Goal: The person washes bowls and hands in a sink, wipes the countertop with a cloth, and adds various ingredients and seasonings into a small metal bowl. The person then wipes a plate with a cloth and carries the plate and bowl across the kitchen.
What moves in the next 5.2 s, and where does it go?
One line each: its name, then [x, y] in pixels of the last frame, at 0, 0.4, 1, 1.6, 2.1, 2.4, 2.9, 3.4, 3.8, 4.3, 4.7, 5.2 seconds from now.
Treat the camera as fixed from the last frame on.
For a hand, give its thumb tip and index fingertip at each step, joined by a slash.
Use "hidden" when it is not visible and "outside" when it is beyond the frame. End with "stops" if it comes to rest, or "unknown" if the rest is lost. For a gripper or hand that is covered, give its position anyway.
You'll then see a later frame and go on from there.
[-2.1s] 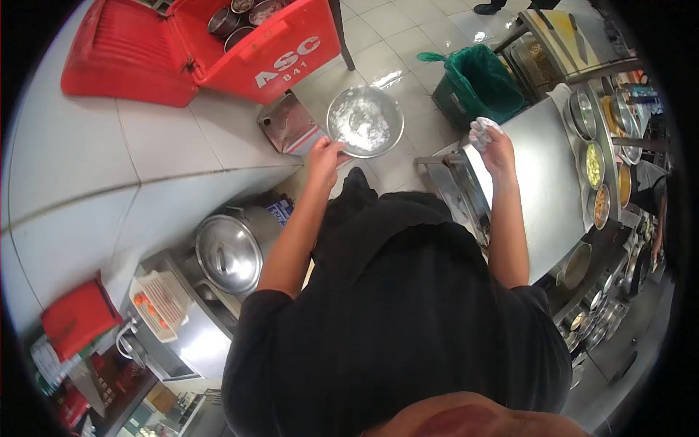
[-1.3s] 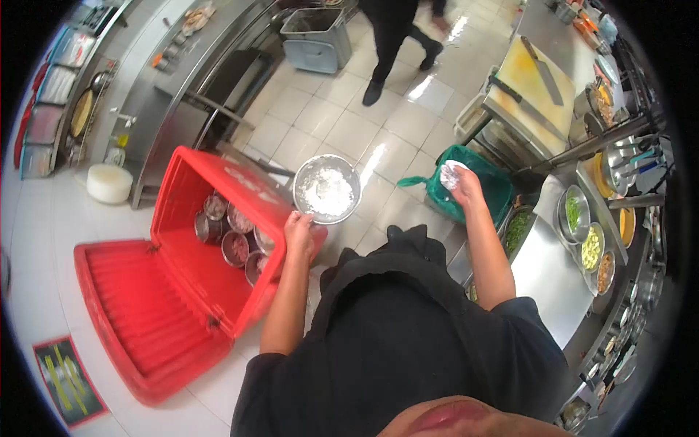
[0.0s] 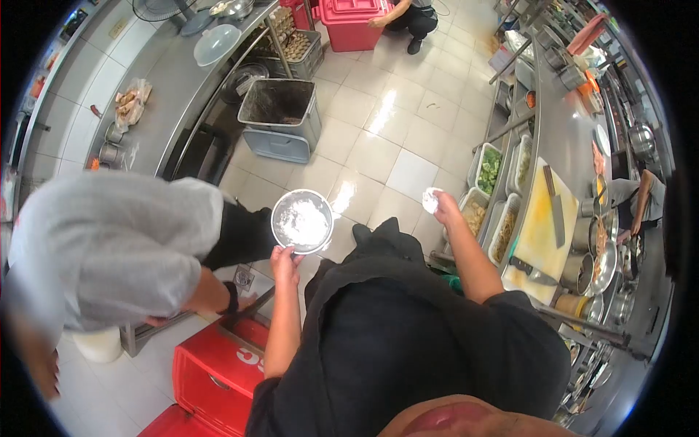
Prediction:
flour-coated metal bowl: [303, 221] [268, 175] [213, 172] [184, 189] [158, 235] [137, 257] [127, 262] [144, 259] [135, 217] stops
left hand: [293, 247]/[289, 244] [260, 197]/[257, 195] [211, 189]/[209, 190] [195, 202]/[193, 206] [174, 248]/[174, 252] [150, 270]/[150, 271] [136, 273]/[137, 275] [144, 268]/[146, 270] [133, 258]/[134, 259] [99, 249]/[98, 247] [96, 249]/[99, 247] [113, 248]/[113, 244]
right hand: [432, 191]/[428, 190] [363, 113]/[358, 114] [313, 91]/[309, 93] [253, 87]/[249, 92] [200, 109]/[198, 114] [194, 119]/[191, 123] [153, 143]/[151, 147] [136, 169]/[136, 172] [138, 157]/[138, 159] [126, 193]/[126, 196] [104, 226]/[105, 229] [106, 246]/[107, 247]

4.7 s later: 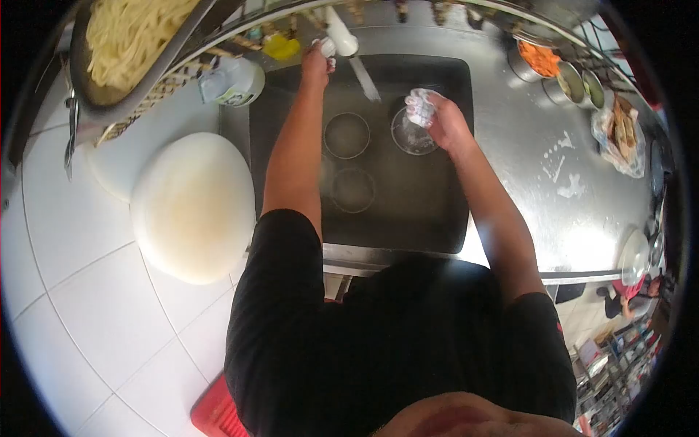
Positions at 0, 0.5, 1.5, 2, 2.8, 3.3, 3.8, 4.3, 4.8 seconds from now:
left hand: [318, 42]/[323, 44] [353, 90]/[365, 91] [371, 94]/[387, 94] [373, 96]/[376, 95] [368, 80]/[381, 83] [367, 87]/[383, 88] [372, 87]/[399, 85] [386, 93]/[394, 92] [387, 112]/[385, 100]
right hand: [427, 95]/[414, 93] [365, 95]/[361, 94] [374, 129]/[374, 122] [587, 199]/[602, 201] [555, 170]/[568, 161] [419, 114]/[417, 103] [369, 84]/[367, 83] [376, 132]/[377, 114] [375, 89]/[371, 88]

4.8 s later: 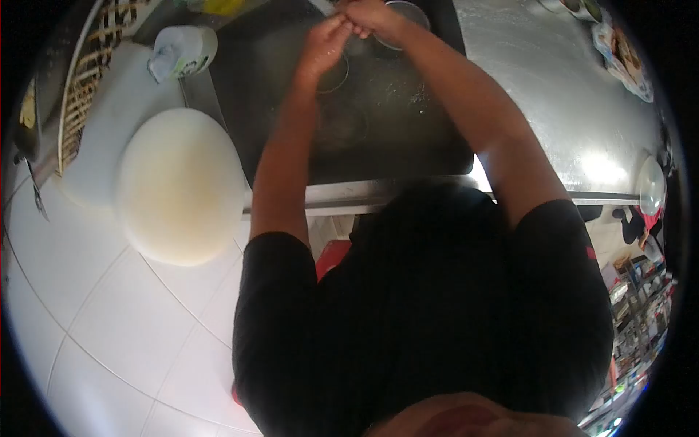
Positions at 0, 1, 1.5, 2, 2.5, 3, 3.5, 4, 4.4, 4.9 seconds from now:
small metal bowl: hidden hidden [305, 127] [315, 132] [304, 131] [287, 96] [335, 41] [354, 31] [363, 42] [357, 36]
blue-gray scrubbing pad: [164, 61] [164, 61] [164, 61] [164, 61] [329, 28] [316, 38] [326, 36] [346, 28] [355, 36] [347, 34]
left hand: [353, 29]/[348, 18] [293, 110]/[288, 97] [293, 120]/[290, 115] [297, 114]/[295, 111] [288, 126]/[288, 119] [271, 105]/[272, 107] [316, 55]/[315, 56] [334, 44]/[330, 49] stops
right hand: [335, 10]/[331, 11] [400, 75]/[396, 65] [166, 76]/[150, 74] [158, 60]/[158, 49] [322, 19]/[320, 18] [307, 29]/[307, 21] [332, 53]/[332, 34] [357, 59]/[346, 46] [362, 54]/[362, 39] [351, 52]/[345, 39]

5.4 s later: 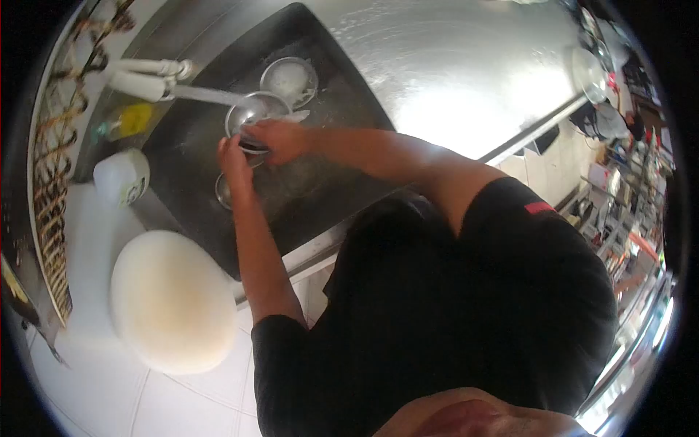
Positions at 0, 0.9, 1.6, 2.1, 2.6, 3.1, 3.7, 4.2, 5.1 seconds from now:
small metal bowl: [258, 121] [242, 137] [232, 127] [251, 111] [242, 183] [249, 179] [249, 118] [252, 109] [224, 126]
blue-gray scrubbing pad: [250, 139] [223, 117] [248, 138] [268, 95] [243, 128] [177, 148] [111, 179] stops
left hand: [236, 133]/[238, 132] [206, 145]/[221, 133] [208, 124]/[213, 118] [216, 112]/[225, 103] [231, 187]/[237, 182] [237, 183]/[241, 175] [233, 108]/[235, 104] [232, 101]/[233, 99] [219, 106]/[222, 102]
right hand: [261, 156]/[256, 137] [230, 131]/[215, 127] [266, 152]/[260, 130] [288, 107]/[287, 88] [234, 148]/[241, 134] [194, 84]/[183, 93] [507, 69]/[522, 61] [391, 20]/outside [241, 117]/[238, 95]

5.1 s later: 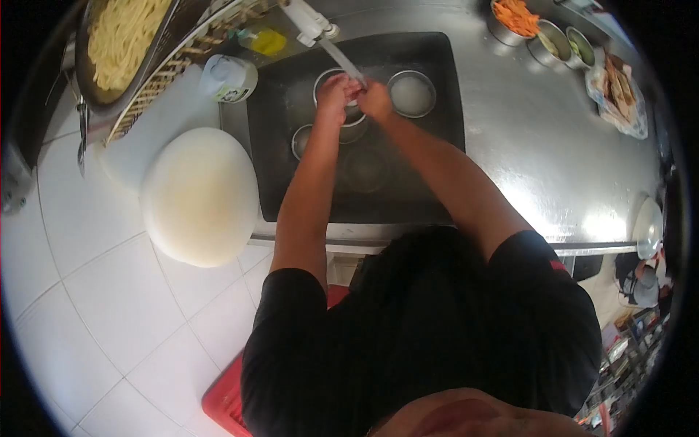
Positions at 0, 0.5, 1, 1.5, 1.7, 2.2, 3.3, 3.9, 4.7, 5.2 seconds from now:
small metal bowl: [339, 93] [344, 99] [396, 154] [433, 232] [470, 237] [545, 279] [594, 313] [595, 334] [603, 348] [605, 353]
white plastic faucet: [307, 21] [307, 21] [313, 27] [302, 29] [302, 24] [463, 119] hidden hidden hidden hidden
left hand: [345, 75]/[348, 75] [289, 47]/[291, 48] [306, 40]/[310, 39] [311, 51]/[297, 42] [309, 49]/[294, 41] [497, 215]/[493, 205] [601, 304]/[602, 304] [600, 329]/[602, 328] [609, 346]/[610, 343] [609, 353]/[611, 350]
right hand: [355, 95]/[362, 78] [358, 93]/[362, 84] [411, 157]/[407, 136] [446, 233]/[436, 213] [481, 243]/[490, 224] [560, 286]/[554, 274] [477, 355]/[473, 355] [528, 386]/[526, 384] [561, 406]/[559, 405] [558, 427]/[556, 428]

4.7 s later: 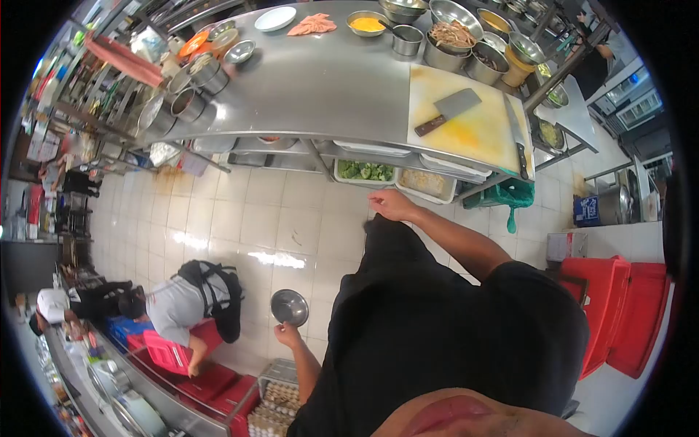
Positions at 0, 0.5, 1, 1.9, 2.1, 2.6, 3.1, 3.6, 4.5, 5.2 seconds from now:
small metal bowl: [289, 308] [260, 276] [239, 243] [206, 213] [213, 233] [206, 246] [220, 249] [229, 225] [280, 161] [282, 166]
orange cloth: [312, 24] [312, 24] [306, 29] [266, 76] [329, 67] [218, 104] [205, 122] [308, 90] [308, 101] [308, 101]
left hand: [285, 323]/[284, 327] [256, 290]/[255, 296] [233, 257]/[232, 261] [200, 227]/[198, 229] [207, 245]/[205, 248] [202, 258]/[201, 262] [216, 263]/[214, 267] [221, 236]/[219, 240] [267, 173]/[265, 177] [268, 178]/[266, 183]
right hand: [372, 206]/[371, 199] [294, 65]/[298, 59] [302, 21]/[302, 18] [255, 51]/[242, 62] [307, 57]/[310, 56] [203, 120]/[197, 111] [199, 133]/[192, 132] [297, 95]/[297, 86] [540, 62]/[541, 60] [539, 55]/[540, 55]

